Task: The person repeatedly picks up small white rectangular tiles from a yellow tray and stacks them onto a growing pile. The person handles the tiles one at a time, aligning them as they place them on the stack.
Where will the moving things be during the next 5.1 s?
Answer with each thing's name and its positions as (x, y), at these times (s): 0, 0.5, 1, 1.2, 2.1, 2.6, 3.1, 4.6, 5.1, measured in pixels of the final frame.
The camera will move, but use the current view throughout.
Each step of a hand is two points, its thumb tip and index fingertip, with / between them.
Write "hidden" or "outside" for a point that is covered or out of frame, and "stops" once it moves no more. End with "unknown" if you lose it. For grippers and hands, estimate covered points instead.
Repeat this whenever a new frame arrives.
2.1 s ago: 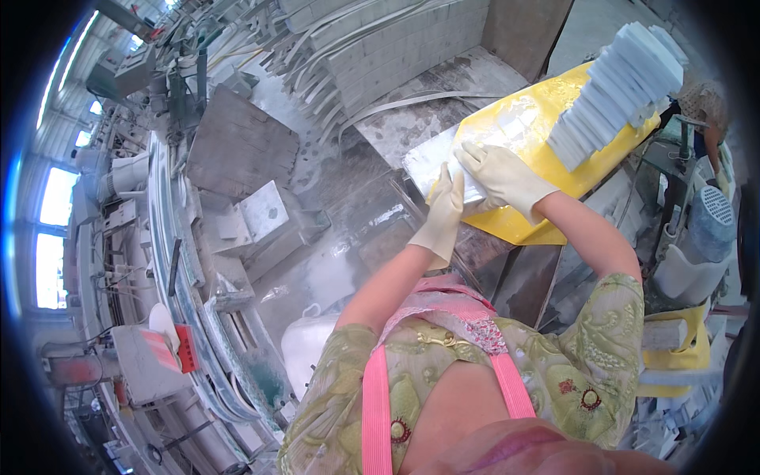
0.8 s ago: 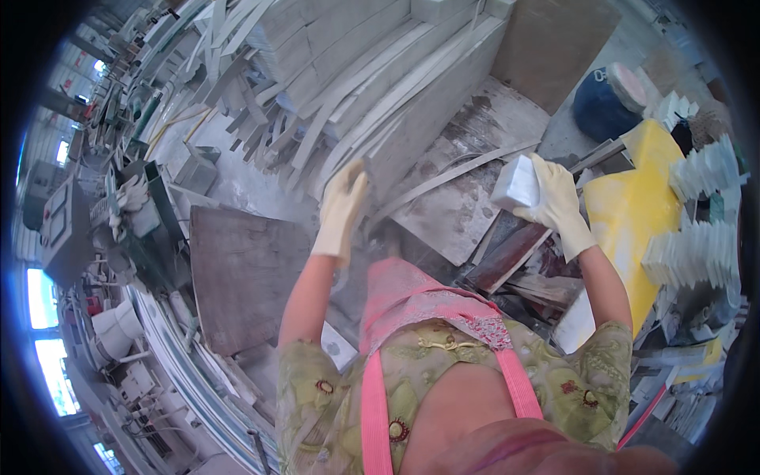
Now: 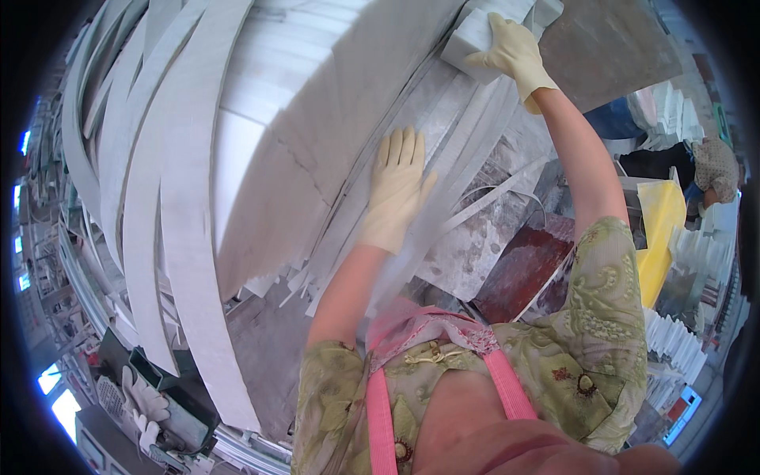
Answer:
right hand: (472, 59)/(492, 27) (465, 51)/(478, 5) (482, 50)/(490, 12) (521, 39)/(518, 36) (494, 70)/(505, 65) (510, 35)/(499, 41) (504, 26)/(514, 35) (552, 116)/(541, 100) (588, 68)/(574, 66)

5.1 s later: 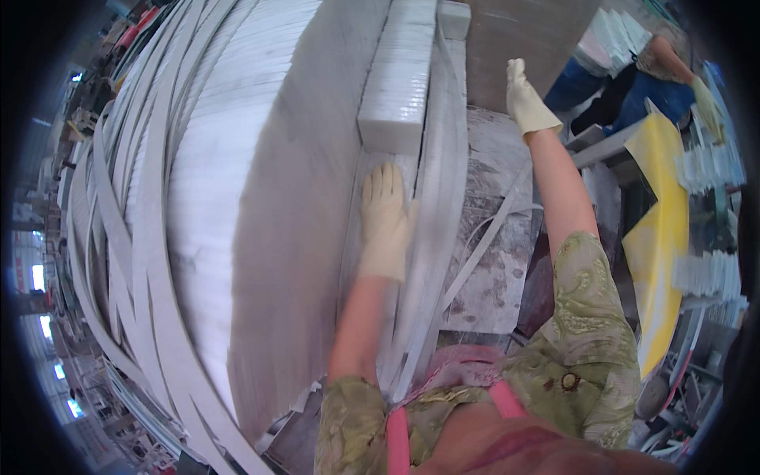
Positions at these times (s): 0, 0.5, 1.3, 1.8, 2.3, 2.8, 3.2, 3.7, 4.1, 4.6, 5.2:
left hand: (413, 202)/(393, 165) (416, 207)/(397, 169) (464, 234)/(457, 211) (443, 393)/(441, 386) (409, 318)/(382, 292) (400, 310)/(391, 293) (413, 307)/(408, 293) (413, 310)/(413, 301) (407, 306)/(388, 281) (386, 288)/(373, 267) (584, 408)/(579, 404)
right hand: (517, 62)/(506, 65) (432, 16)/(444, 20) (540, 350)/(539, 349) (536, 337)/(531, 334) (532, 349)/(529, 353) (517, 342)/(516, 338) (489, 337)/(489, 329) (474, 334)/(477, 338) (491, 342)/(496, 352) (535, 372)/(532, 374) (547, 416)/(545, 416)

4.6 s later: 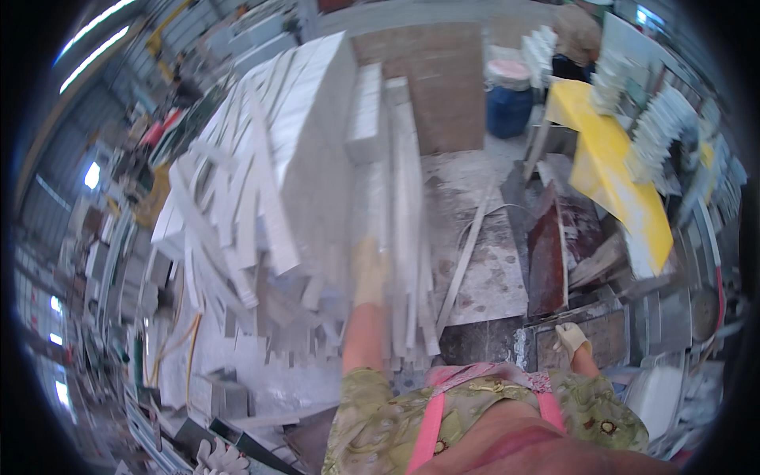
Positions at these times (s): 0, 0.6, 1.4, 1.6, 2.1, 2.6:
left hand: (383, 250)/(371, 237) (611, 316)/(605, 319) (668, 303)/(666, 303) (683, 283)/(679, 282) (685, 239)/(685, 235) (659, 238)/(657, 235)
right hand: (555, 325)/(554, 332) (601, 390)/(599, 391) (642, 361)/(633, 370) (659, 343)/(649, 349) (679, 307)/(673, 312) (717, 217)/(718, 216)

